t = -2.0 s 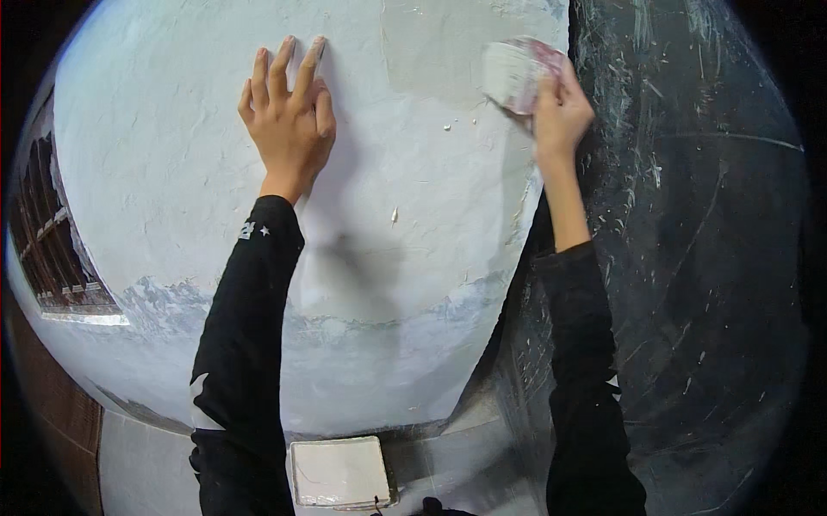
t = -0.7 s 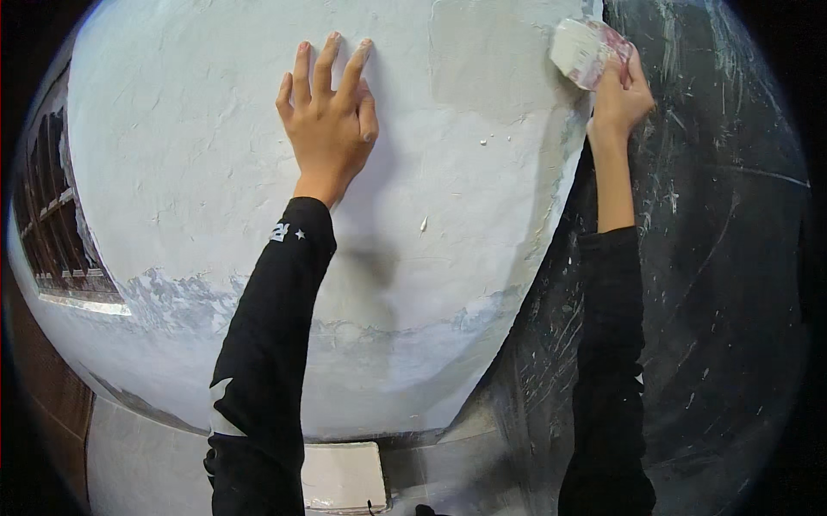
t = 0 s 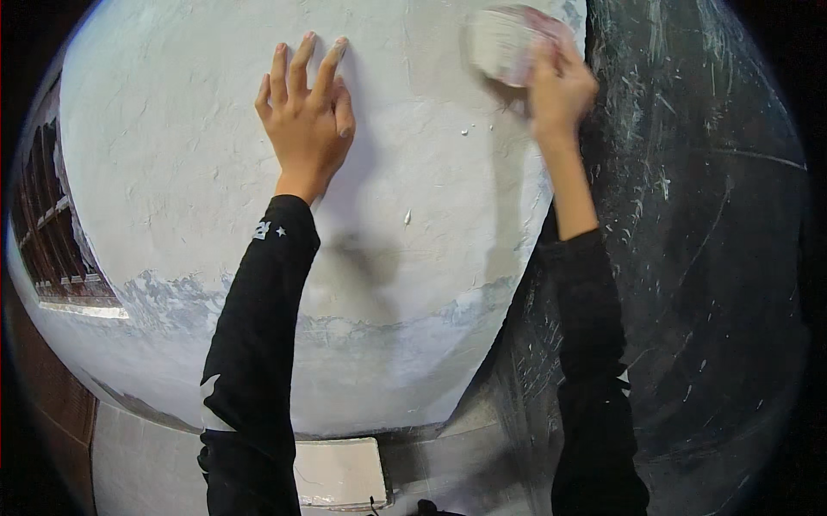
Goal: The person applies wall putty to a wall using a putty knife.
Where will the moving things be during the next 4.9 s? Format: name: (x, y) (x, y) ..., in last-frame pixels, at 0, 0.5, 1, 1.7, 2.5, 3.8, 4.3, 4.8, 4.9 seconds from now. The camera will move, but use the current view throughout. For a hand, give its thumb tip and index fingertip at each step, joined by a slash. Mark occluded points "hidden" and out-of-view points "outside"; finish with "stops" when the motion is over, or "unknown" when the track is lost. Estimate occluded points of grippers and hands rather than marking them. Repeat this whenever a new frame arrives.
red and white plastic putty scraper: (517, 45) (593, 67) (568, 58) (568, 64) (584, 68) (564, 71) (540, 116) (357, 320) (336, 371)
left hand: (335, 85)/(345, 43) (337, 83)/(347, 41) (332, 83)/(342, 43) (333, 81)/(341, 43) (341, 83)/(349, 45) (329, 84)/(338, 45) (328, 98)/(331, 54) (234, 340)/(220, 305) (228, 383)/(219, 360)
right hand: (537, 43)/(552, 26) (611, 71)/(623, 56) (587, 60)/(598, 44) (590, 66)/(599, 51) (603, 71)/(613, 53) (585, 73)/(599, 58) (564, 114)/(570, 101) (365, 316)/(376, 299) (342, 369)/(349, 358)

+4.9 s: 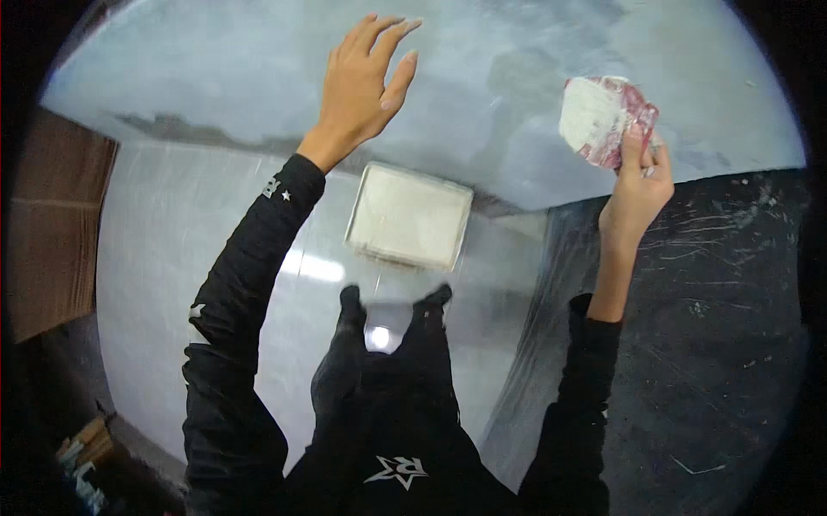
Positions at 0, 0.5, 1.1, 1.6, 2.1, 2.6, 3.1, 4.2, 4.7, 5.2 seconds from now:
red and white plastic putty scraper: (606, 121) (425, 220) (392, 224) (391, 224) (392, 234) (397, 227) (395, 232) hidden hidden hidden
left hand: (412, 58)/(417, 21) (346, 216)/(344, 204) (365, 231)/(364, 227) (369, 234)/(371, 230) (368, 232)/(373, 229) (369, 234)/(374, 233) (352, 230)/(357, 229) unknown
right hand: (630, 128)/(627, 119) (435, 220)/(442, 208) (399, 225)/(396, 214) (402, 226)/(395, 217) (400, 233)/(394, 221) (399, 221)/(395, 210) (397, 227)/(393, 218) unknown

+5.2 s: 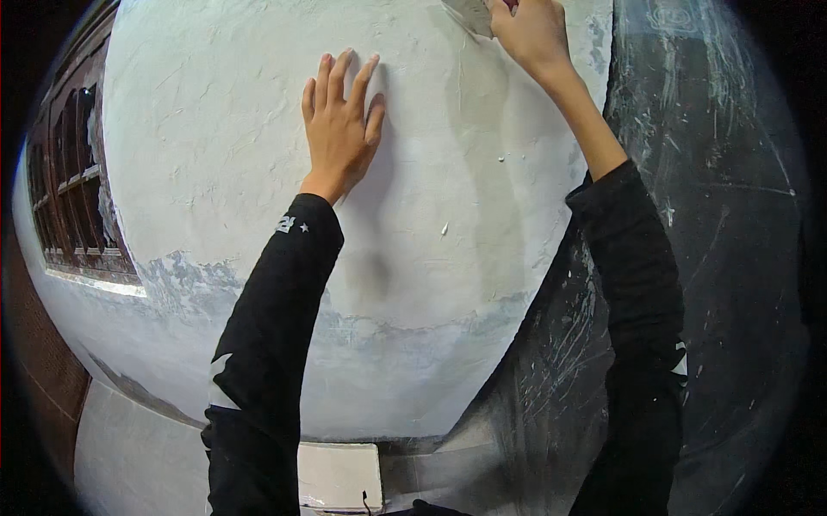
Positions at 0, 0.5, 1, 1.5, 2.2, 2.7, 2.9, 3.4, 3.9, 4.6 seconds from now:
red and white plastic putty scraper: (473, 13) (445, 45) (446, 124) (450, 53) (475, 94) (548, 72) (495, 59) (515, 46) (469, 34) (474, 52)
right hand: outside (474, 68)/(452, 39) (455, 157)/(434, 133) (478, 83)/(451, 53) (500, 115)/(483, 79) (556, 72)/(568, 50) (516, 60)/(531, 40) (533, 42)/(540, 30) (499, 28)/(512, 15) (495, 48)/(507, 26)

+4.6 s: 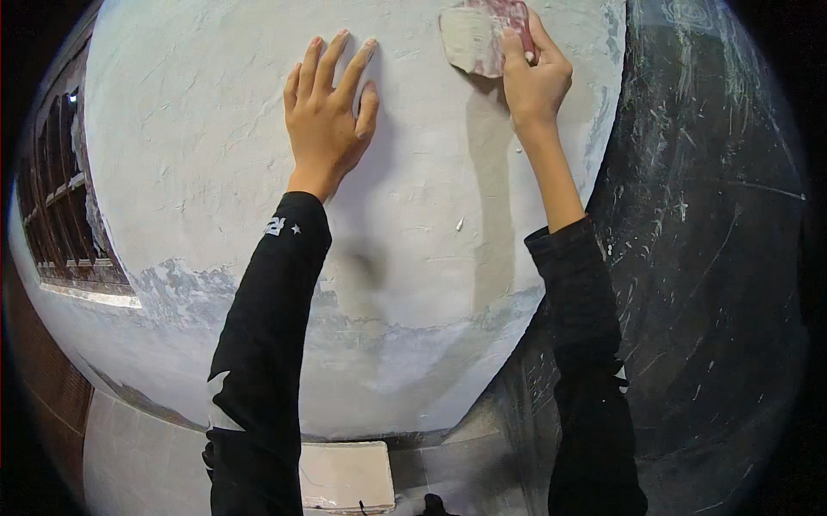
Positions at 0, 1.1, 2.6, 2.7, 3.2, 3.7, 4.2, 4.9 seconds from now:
red and white plastic putty scraper: (486, 37) (506, 58) (512, 41) (578, 65) (607, 91) (535, 71) (486, 59) (498, 24)
right hand: (509, 34)/(521, 12) (525, 58)/(544, 36) (541, 44)/(550, 27) (596, 72)/(602, 49) (605, 89)/(622, 77) (551, 70)/(566, 52) (512, 58)/(529, 44) (524, 26)/(537, 9)

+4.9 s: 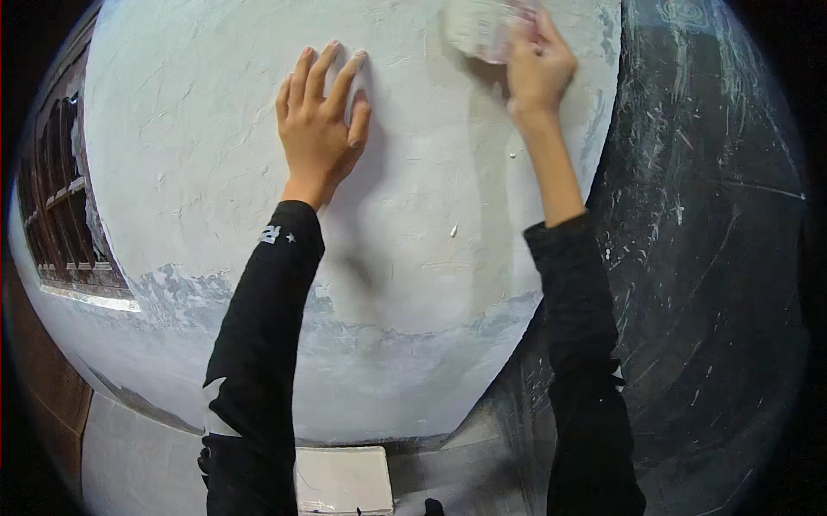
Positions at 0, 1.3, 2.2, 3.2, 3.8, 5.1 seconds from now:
red and white plastic putty scraper: (491, 27) (582, 74) (521, 84) (468, 26) (531, 31) (588, 92)
right hand: (517, 29)/(530, 11) (596, 73)/(611, 57) (540, 84)/(559, 69) (503, 21)/(521, 1) (548, 29)/(561, 13) (598, 92)/(615, 79)

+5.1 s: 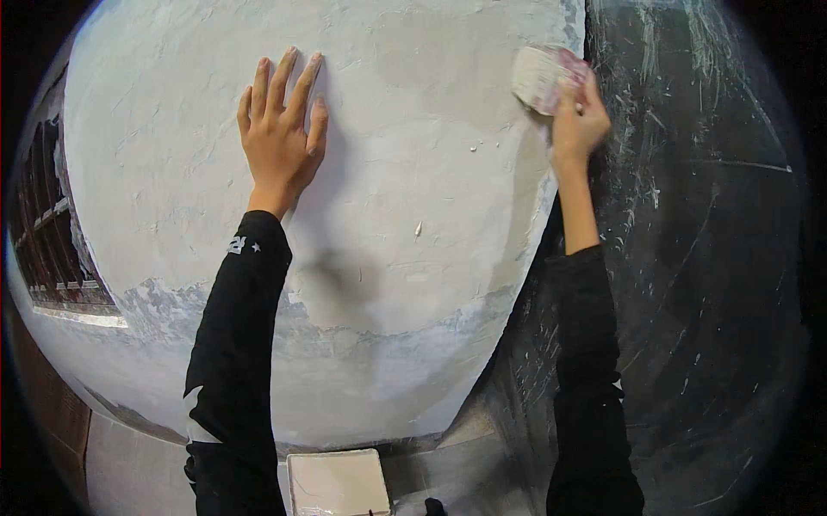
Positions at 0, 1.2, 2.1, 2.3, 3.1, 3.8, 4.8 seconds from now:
red and white plastic putty scraper: (550, 80) (511, 63) (576, 79) (455, 37) (486, 74) (536, 42) (518, 146)
left hand: (314, 104)/(321, 59) (303, 102)/(312, 62) (311, 102)/(318, 62) (305, 104)/(314, 63) (312, 106)/(320, 65) (313, 104)/(320, 63) (310, 173)/(310, 127)
right hand: (560, 79)/(578, 65) (536, 63)/(548, 45) (587, 83)/(601, 69) (485, 32)/(504, 12) (505, 70)/(521, 52) (551, 50)/(559, 31) (540, 151)/(550, 132)

